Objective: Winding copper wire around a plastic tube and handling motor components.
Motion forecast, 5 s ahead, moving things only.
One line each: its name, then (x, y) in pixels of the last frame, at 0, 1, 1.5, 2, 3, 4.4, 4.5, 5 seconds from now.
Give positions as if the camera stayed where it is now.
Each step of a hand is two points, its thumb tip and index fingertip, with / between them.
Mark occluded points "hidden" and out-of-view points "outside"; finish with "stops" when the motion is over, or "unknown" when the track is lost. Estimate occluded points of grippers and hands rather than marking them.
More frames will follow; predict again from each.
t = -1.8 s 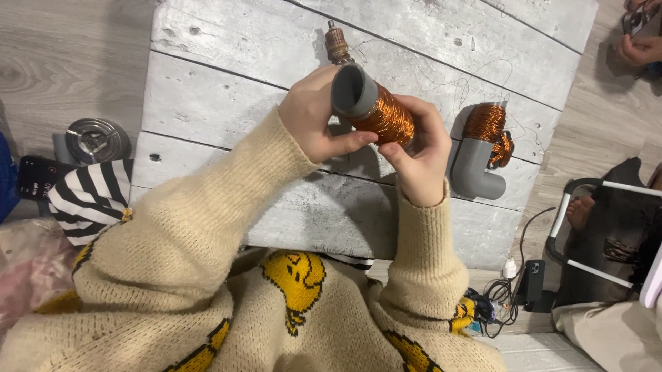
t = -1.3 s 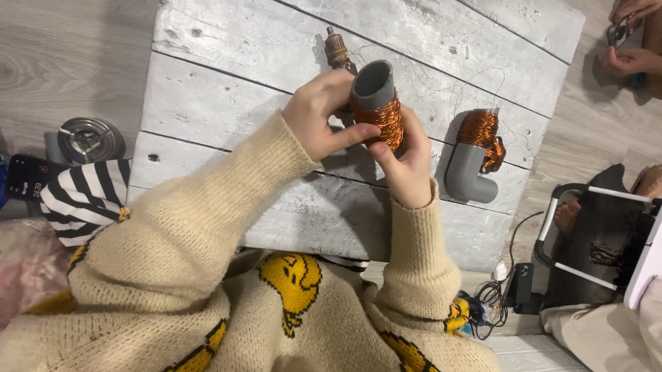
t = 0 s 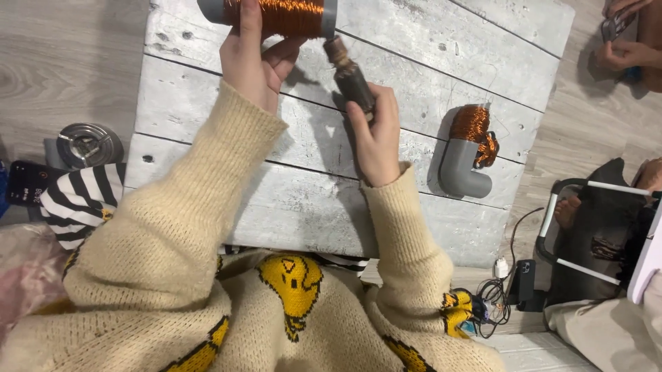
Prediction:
straight gray plastic tube wound with copper wire: (271, 14) (309, 33) (331, 50) (349, 81) (292, 22) (353, 108) (353, 92) (349, 73)
metal motor armature: (353, 83) (320, 138) (320, 170) stops
left hand: (245, 8)/(273, 6) (294, 36)/(308, 31) (325, 61)/(329, 51) (351, 97)/(345, 78) (271, 24)/(303, 12) (340, 116)/(359, 93) (338, 102)/(355, 78) (356, 92)/(347, 62)
right hand: (351, 105)/(359, 87) (324, 162)/(325, 123) (355, 121)/(363, 122) (417, 119)/(419, 123) (368, 115)/(359, 103) (385, 100)/(386, 94) (365, 114)/(369, 104) (371, 130)/(366, 124)

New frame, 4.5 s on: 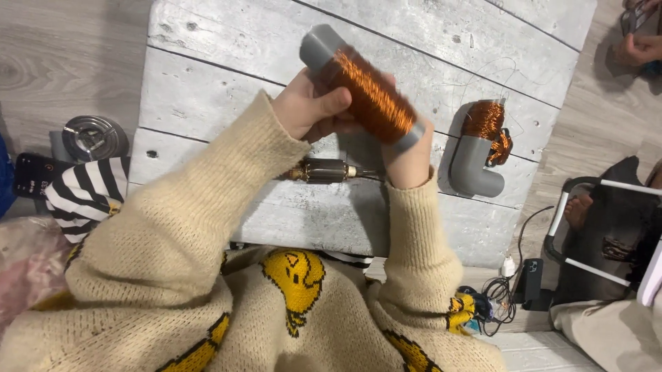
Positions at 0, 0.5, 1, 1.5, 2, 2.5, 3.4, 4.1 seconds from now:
straight gray plastic tube wound with copper wire: (363, 89) (360, 69) (364, 112) (352, 66) (334, 46) (368, 123) (371, 118) (380, 75)
left hand: (348, 99)/(366, 75) (366, 90)/(358, 57) (361, 113)/(376, 96) (340, 73)/(357, 55) (356, 79)/(335, 25) (369, 137)/(375, 96) (368, 137)/(380, 89) (366, 104)/(353, 54)
right hand: (373, 112)/(378, 102) (379, 129)/(375, 123) (401, 114)/(403, 111) (371, 125)/(369, 110) (374, 120)/(375, 122) (426, 103)/(423, 105) (403, 115)/(407, 115) (380, 121)/(382, 103)

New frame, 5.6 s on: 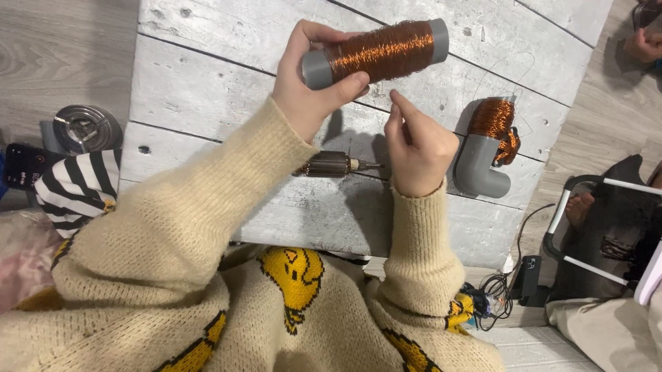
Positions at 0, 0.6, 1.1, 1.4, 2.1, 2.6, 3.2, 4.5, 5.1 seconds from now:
straight gray plastic tube wound with copper wire: (376, 55) (385, 72) (381, 66) (382, 69) (384, 70) (382, 67) (378, 61) (378, 55) (363, 44)
left hand: (363, 84)/(338, 40) (371, 99)/(349, 56) (367, 92)/(345, 52) (367, 93)/(347, 54) (367, 93)/(347, 53) (363, 89)/(345, 51) (355, 85)/(340, 45) (363, 80)/(338, 42) (339, 36)/(344, 18)
right hand: (397, 107)/(396, 93) (390, 109)/(390, 99) (406, 105)/(408, 93) (405, 106)/(409, 92) (401, 114)/(407, 106) (403, 115)/(410, 106) (398, 112)/(402, 112) (400, 114)/(403, 133) (405, 104)/(409, 110)

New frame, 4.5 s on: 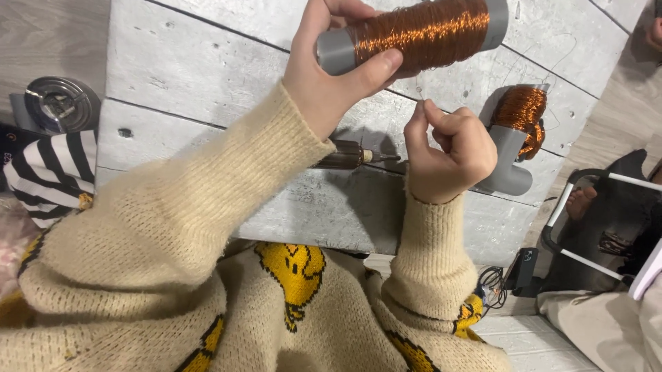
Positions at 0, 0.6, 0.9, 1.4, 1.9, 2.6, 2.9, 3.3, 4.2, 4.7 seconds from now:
straight gray plastic tube wound with copper wire: (414, 34) (399, 19) (416, 8) (435, 17) (397, 46) (370, 95) (376, 104) (371, 118) (372, 101) (386, 111)
left hand: (393, 64)/(368, 16) (375, 8)/outside outside (403, 61)/(434, 12) (414, 122)/(436, 62) (429, 148)/(433, 78) (428, 157)/(436, 85) (423, 161)/(429, 97) (419, 152)/(430, 76) (420, 133)/(434, 84)
right hand: (426, 103)/(429, 125) (433, 92)/(438, 100) (439, 98)/(448, 96) (441, 107)/(452, 108) (457, 121)/(461, 136) (421, 184)/(435, 176) (409, 184)/(423, 176) (415, 174)/(425, 157) (411, 160)/(424, 159) (428, 157)/(432, 156)

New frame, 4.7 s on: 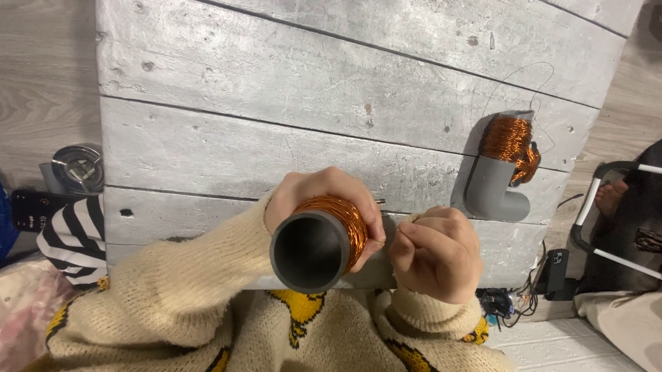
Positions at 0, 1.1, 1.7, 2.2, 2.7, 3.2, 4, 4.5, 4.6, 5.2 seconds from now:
straight gray plastic tube wound with copper wire: (319, 242) (339, 214) (331, 212) (337, 221) (332, 220) (329, 221) (339, 219) (347, 233) (354, 237) (343, 221)
left hand: (355, 258)/(365, 213) (379, 248)/(372, 198) (380, 233)/(362, 187) (383, 243)/(370, 198) (384, 239)/(366, 193) (382, 241)/(366, 191) (380, 245)/(371, 195) (379, 245)/(373, 201) (382, 243)/(377, 202) (377, 228)/(369, 190)
right hand: (398, 230)/(400, 232) (385, 223)/(392, 224) (379, 232)/(385, 231) (392, 232)/(401, 231) (389, 231)/(400, 229) (383, 229)/(397, 227) (387, 228)/(406, 214) (391, 228)/(412, 223) (394, 227)/(412, 225) (412, 221)/(417, 216)

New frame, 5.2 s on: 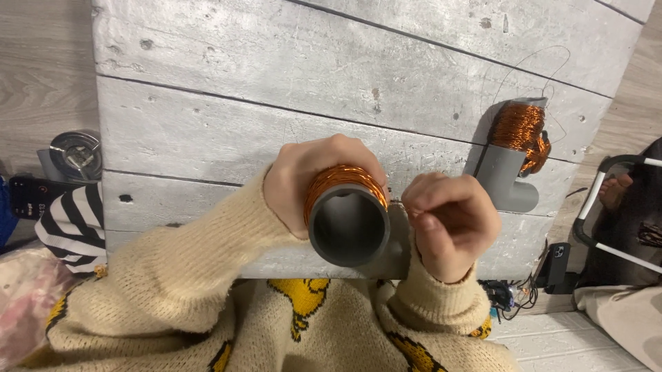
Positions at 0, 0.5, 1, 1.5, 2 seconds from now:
straight gray plastic tube wound with copper wire: (346, 213) (349, 214) (363, 207) (359, 206) (293, 168)
left hand: (381, 220)/(374, 180) (381, 216)/(373, 178) (384, 198)/(377, 170) (381, 195)/(376, 168) (366, 195)/(344, 144)
right hand: (418, 213)/(423, 208) (409, 216)/(438, 228) (421, 215)/(449, 224) (448, 193)/(470, 187) (423, 174)/(438, 173)

